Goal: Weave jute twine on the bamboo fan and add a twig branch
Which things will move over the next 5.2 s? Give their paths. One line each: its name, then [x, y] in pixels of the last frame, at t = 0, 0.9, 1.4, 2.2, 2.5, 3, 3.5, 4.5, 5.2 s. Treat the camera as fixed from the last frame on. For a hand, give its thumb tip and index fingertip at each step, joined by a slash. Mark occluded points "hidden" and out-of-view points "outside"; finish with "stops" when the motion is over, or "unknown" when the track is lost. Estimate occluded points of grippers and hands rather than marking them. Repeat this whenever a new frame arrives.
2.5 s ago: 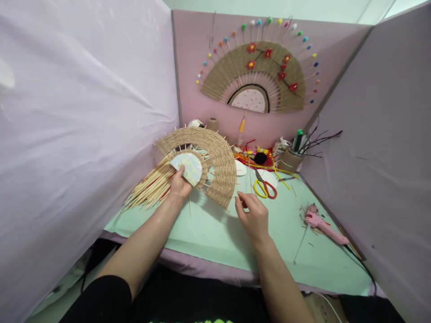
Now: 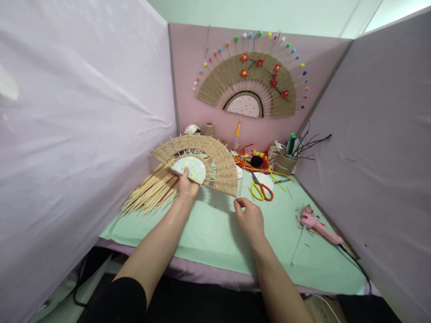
jute-woven bamboo fan with pale floral center: [195, 157] [198, 157] [200, 160] [222, 163] [223, 162] [211, 157] [210, 153] [207, 153] [208, 166]
jute twine strand: [238, 198] [238, 197] [244, 193] hidden hidden hidden [270, 168] [264, 178] [260, 180]
left hand: [187, 166]/[185, 160] [188, 166]/[185, 161] [187, 169]/[191, 163] [217, 186]/[220, 175] [216, 184]/[220, 175] [205, 176]/[208, 167] [202, 175]/[206, 166] [202, 175]/[205, 165] [204, 180]/[207, 175]
right hand: [238, 201]/[233, 204] [236, 201]/[234, 201] [249, 194]/[246, 193] [278, 189]/[272, 184] [280, 190]/[274, 184] [272, 188]/[264, 188] [286, 169]/[269, 165] [268, 177]/[265, 180] [261, 178]/[260, 185]

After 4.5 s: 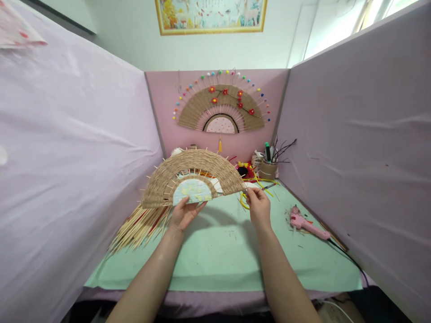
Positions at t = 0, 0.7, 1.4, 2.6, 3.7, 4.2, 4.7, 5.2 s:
jute-woven bamboo fan with pale floral center: [192, 174] [195, 187] [193, 194] [192, 201] [195, 202] stops
red and yellow scissors: [244, 199] [244, 199] [244, 199] [244, 199] [288, 227] [292, 238] [288, 234] [285, 239]
jute twine strand: [246, 189] [243, 191] [241, 195] [242, 214] [241, 218] stops
left hand: [190, 196]/[192, 186] [192, 201]/[196, 195] [236, 194]/[241, 196] [239, 212]/[241, 209] [240, 217]/[244, 211] [241, 220]/[245, 215] stops
right hand: [248, 187]/[248, 191] [243, 190]/[245, 197] [242, 193]/[242, 199] [259, 207]/[256, 203] [288, 242]/[283, 234] [294, 246]/[293, 247] [287, 241]/[290, 244] [285, 244]/[284, 252]

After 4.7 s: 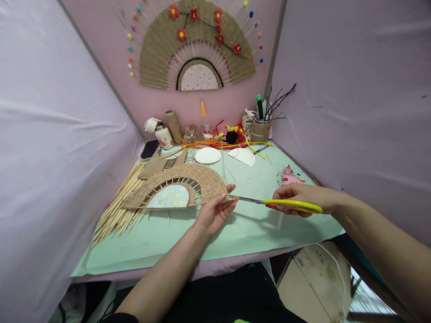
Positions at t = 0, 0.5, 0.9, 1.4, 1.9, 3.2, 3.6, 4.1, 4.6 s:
red and yellow scissors: [276, 204] [273, 209] [267, 207] [263, 208] [262, 208] [256, 179] stops
jute twine strand: [227, 193] [227, 192] [227, 192] [226, 193] [226, 197] [230, 200] [232, 204] [231, 206] [235, 205]
left hand: [226, 195]/[230, 187] [226, 194]/[230, 184] [225, 194]/[230, 186] [225, 196]/[230, 186] [227, 198]/[232, 187] [229, 198]/[233, 190] [230, 199]/[229, 200] stops
right hand: [275, 210]/[278, 211] [273, 212]/[271, 217] [268, 212]/[263, 215] [263, 216]/[264, 214] [260, 215]/[269, 212] [234, 204]/[231, 206] [235, 206]/[233, 207] [235, 208]/[234, 209] [241, 206]/[242, 211]

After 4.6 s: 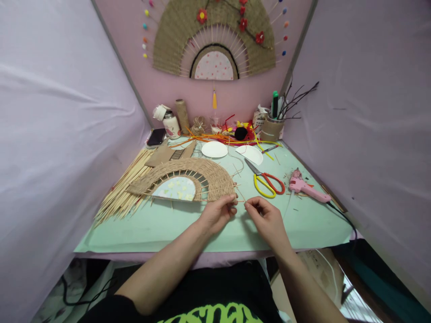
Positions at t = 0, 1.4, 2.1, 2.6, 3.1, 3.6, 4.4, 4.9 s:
pink hot glue gun: [304, 188] [304, 188] [304, 186] [303, 195] [301, 209] [286, 222] [278, 222] [277, 223]
left hand: [236, 195]/[234, 194] [241, 206]/[240, 189] [242, 208]/[239, 183] [242, 209]/[239, 185] [242, 209]/[239, 205] stops
right hand: [246, 203]/[247, 208] [242, 212]/[241, 216] [304, 188]/[306, 185] unknown

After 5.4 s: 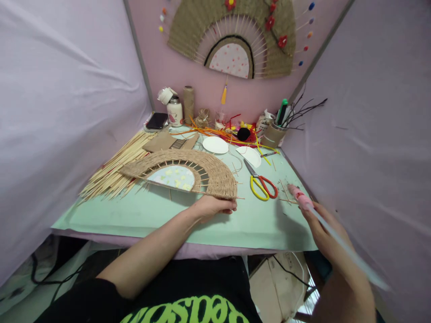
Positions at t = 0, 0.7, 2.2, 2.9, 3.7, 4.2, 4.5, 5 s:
left hand: [239, 206]/[236, 203] [239, 208]/[239, 206] [232, 195]/[235, 195] [233, 196]/[235, 194] [234, 200]/[233, 201] [232, 201]/[232, 201] [232, 200]/[232, 201] [232, 200]/[228, 202]
right hand: [304, 207]/[298, 202] [245, 214]/[237, 207] [243, 207]/[242, 199] [241, 195]/[242, 185] [237, 197]/[237, 189] [238, 199]/[240, 189] [245, 196]/[245, 188] [238, 208]/[234, 206]

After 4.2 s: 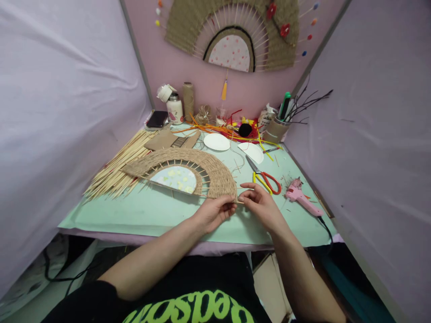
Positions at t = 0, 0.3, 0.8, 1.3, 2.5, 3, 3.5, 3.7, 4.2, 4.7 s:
right hand: [240, 197]/[242, 187] [247, 193]/[248, 185] [241, 205]/[237, 204] [241, 204]/[238, 205] [242, 206]/[246, 194] [241, 199]/[244, 191] [251, 198]/[252, 193] [246, 208]/[249, 201] [245, 198]/[246, 197] [240, 197]/[245, 192]

